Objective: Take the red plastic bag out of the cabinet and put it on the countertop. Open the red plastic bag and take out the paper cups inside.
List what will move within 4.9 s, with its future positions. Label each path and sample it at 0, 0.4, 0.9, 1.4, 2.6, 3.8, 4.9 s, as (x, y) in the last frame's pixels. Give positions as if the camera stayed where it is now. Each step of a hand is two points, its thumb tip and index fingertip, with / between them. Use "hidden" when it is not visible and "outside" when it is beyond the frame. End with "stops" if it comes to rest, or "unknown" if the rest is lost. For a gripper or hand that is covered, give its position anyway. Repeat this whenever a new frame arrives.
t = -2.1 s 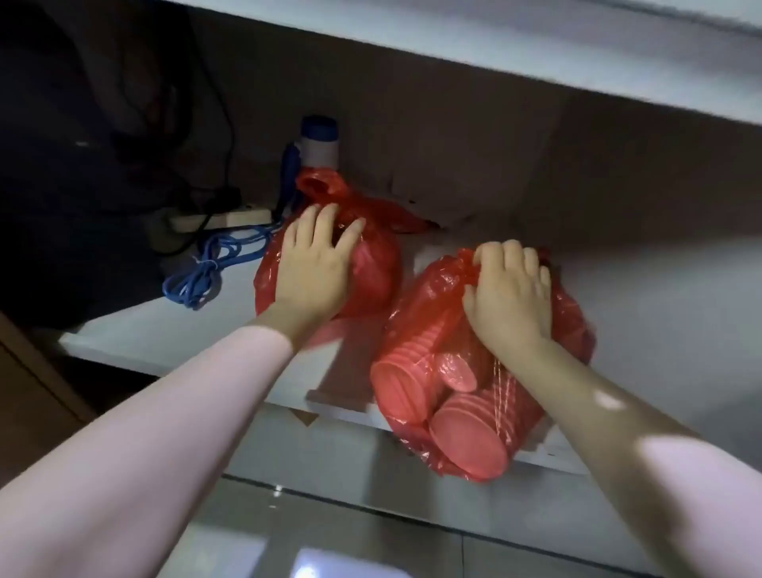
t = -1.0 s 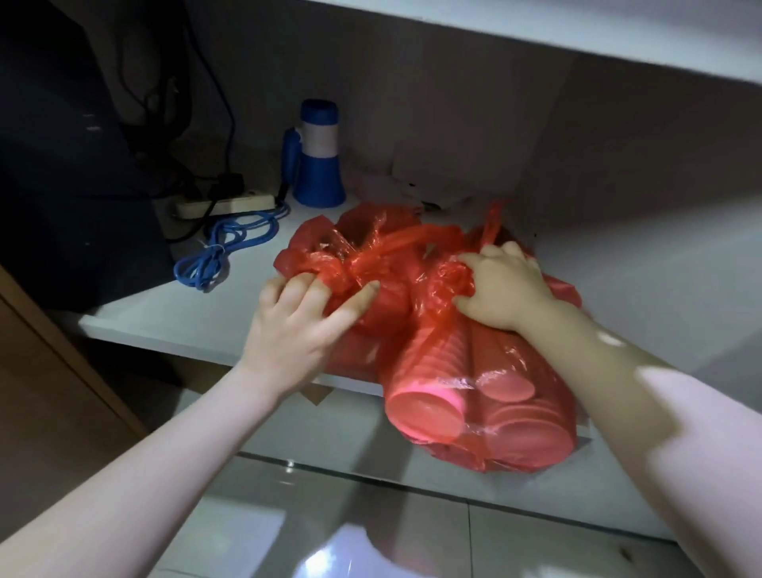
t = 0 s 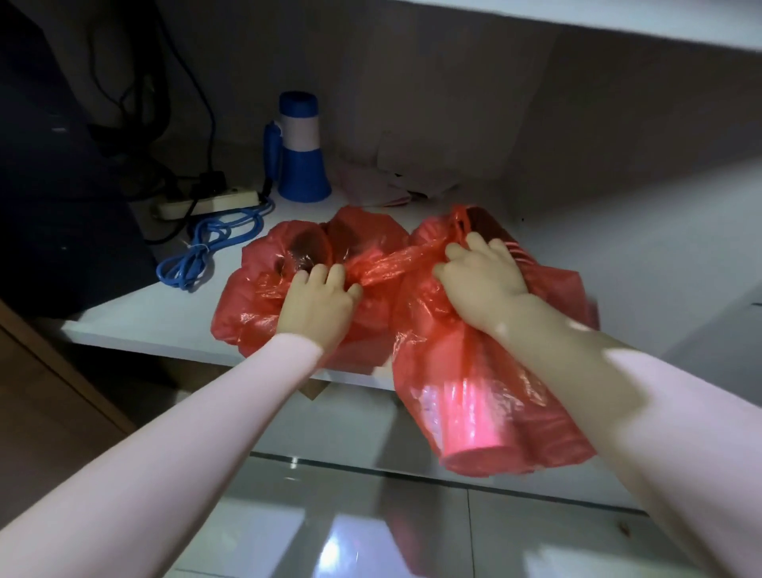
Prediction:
red plastic bag of cup lids: (310, 284) (301, 324) outside hidden hidden hidden hidden
red plastic bag of paper cups: (491, 352) (542, 399) hidden hidden hidden hidden hidden
left hand: (342, 292)/(351, 283) (331, 353)/(345, 344) (511, 551)/(530, 520) unknown
right hand: (450, 276)/(435, 273) (499, 302)/(481, 283) outside unknown

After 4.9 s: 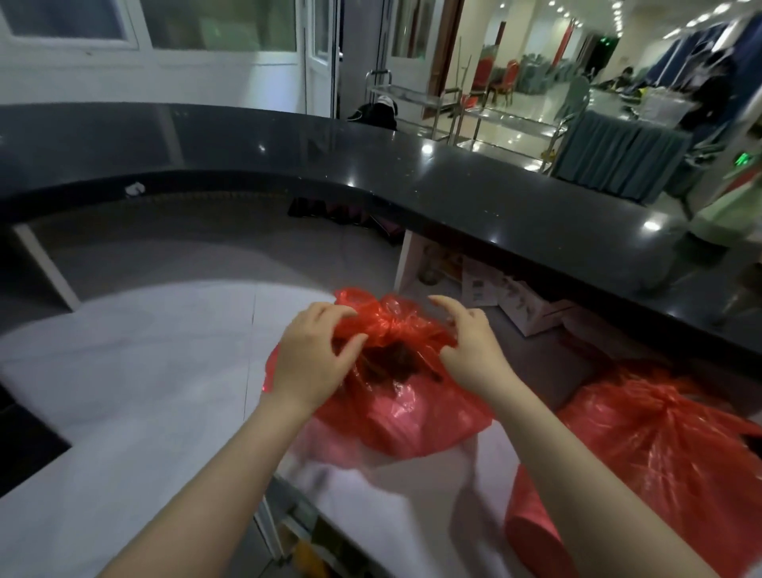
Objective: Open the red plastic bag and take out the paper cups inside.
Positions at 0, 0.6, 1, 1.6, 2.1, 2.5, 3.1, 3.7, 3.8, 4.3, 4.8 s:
red plastic bag of cup lids: (381, 381) (375, 391) (385, 378) (384, 375) (384, 381) (375, 381) (384, 387) (384, 393) (382, 392) (356, 383) (358, 374)
left hand: (361, 331)/(351, 313) (340, 348)/(340, 351) (290, 342)/(295, 316) (265, 321)/(276, 295) (330, 353)/(360, 335) (348, 379)/(329, 326) (327, 381)/(340, 332) (342, 409)/(347, 318) (338, 410)/(344, 317) (323, 381)/(331, 305) (391, 361)/(415, 319)
right hand: (446, 347)/(426, 302) (454, 336)/(450, 341) (479, 325)/(474, 290) (510, 323)/(486, 310) (402, 357)/(392, 324) (459, 404)/(446, 393) (470, 409)/(474, 399) (447, 455)/(448, 344) (440, 451)/(447, 340) (402, 411)/(429, 325) (443, 382)/(454, 334)

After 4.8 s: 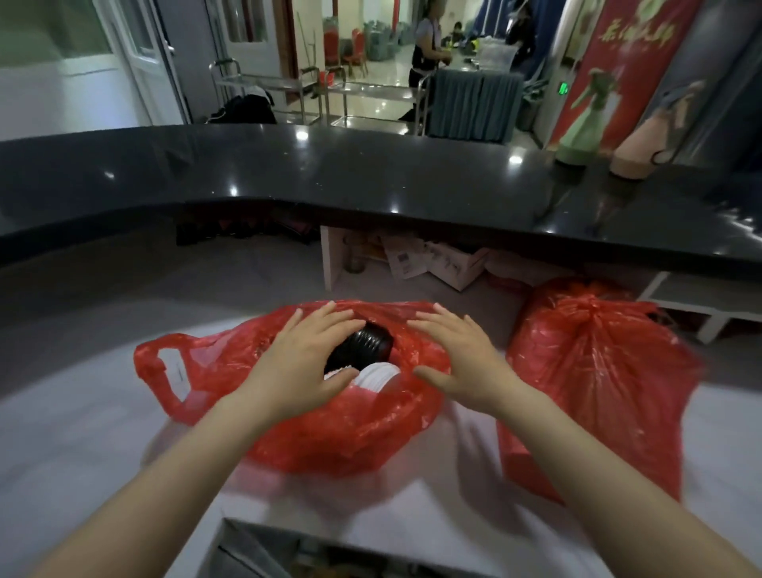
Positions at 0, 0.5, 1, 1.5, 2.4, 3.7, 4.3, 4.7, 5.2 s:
red plastic bag of paper cups: (595, 387) (590, 403) (593, 406) (600, 409) (592, 402) (609, 417) (628, 419) (623, 438) (626, 440)
left hand: (357, 366)/(365, 316) (531, 354)/(536, 319) (595, 340)/(560, 295) (568, 345)/(605, 335) (548, 319)/(556, 292) (508, 359)/(518, 349) (582, 436)/(598, 434) (557, 465)/(573, 469) (557, 520)/(535, 457)
right hand: (412, 365)/(406, 316) (676, 336)/(660, 324) (612, 344)/(601, 325) (602, 319)/(606, 319) (653, 304)/(659, 265) (732, 347)/(727, 342) (674, 470)/(686, 400) (748, 511)/(716, 469) outside

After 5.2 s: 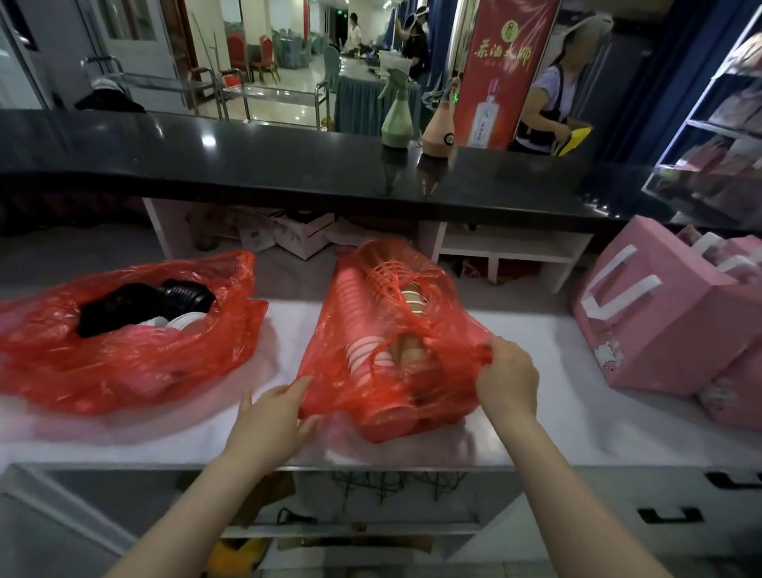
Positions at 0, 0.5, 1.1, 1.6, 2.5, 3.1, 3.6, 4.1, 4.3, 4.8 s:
red plastic bag of paper cups: (391, 346) (400, 347) (428, 355) (423, 344) (419, 330) (424, 322) (431, 328) (426, 333) (437, 340) (437, 340)
stack of black paper cups: hidden hidden hidden (390, 308) (390, 281) (391, 278) (391, 288) (388, 291) (388, 291) (375, 275)
short stack of brown ribbed paper cups: (411, 328) (411, 328) (411, 328) (411, 328) (481, 265) (491, 257) (498, 259) (478, 278) (475, 281) (505, 247)
left hand: (322, 407)/(314, 366) (432, 456)/(451, 425) (389, 346)/(398, 333) (360, 349)/(376, 296) (368, 304)/(373, 256) (362, 291)/(367, 261) (357, 295)/(368, 269) (387, 298)/(383, 263) (388, 306)/(378, 261) (396, 302)/(360, 259)
right hand: (498, 366)/(482, 349) (489, 369)/(479, 331) (525, 411)/(511, 389) (448, 408)/(490, 340) (486, 344)/(493, 294) (481, 325)/(484, 289) (482, 328)/(482, 288) (468, 339)/(471, 304) (468, 349)/(474, 308) (464, 327)/(482, 284)

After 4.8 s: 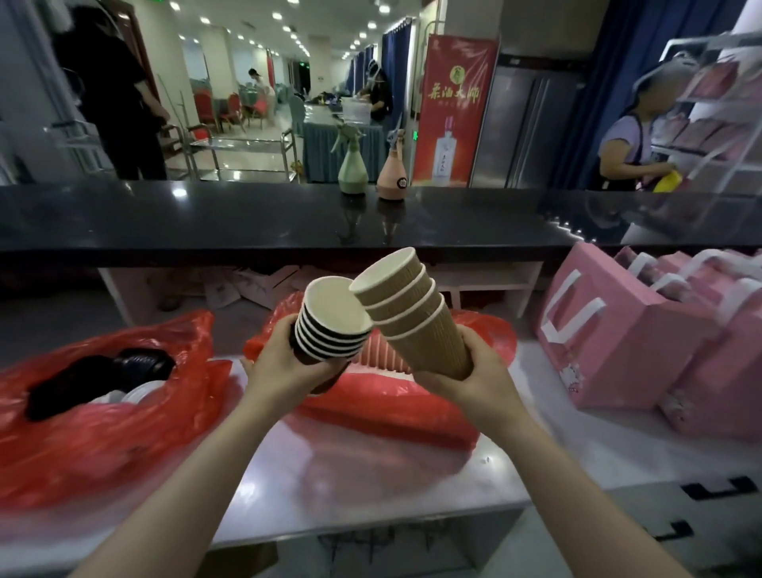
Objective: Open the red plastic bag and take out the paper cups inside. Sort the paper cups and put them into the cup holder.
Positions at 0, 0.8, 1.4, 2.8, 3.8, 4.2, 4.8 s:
stack of black paper cups: (326, 331) outside hidden hidden hidden hidden hidden
short stack of brown ribbed paper cups: (413, 316) (259, 463) hidden hidden hidden hidden hidden
left hand: (346, 357)/(312, 315) outside/(122, 573) unknown
right hand: (413, 377)/(429, 331) outside/(279, 491) unknown

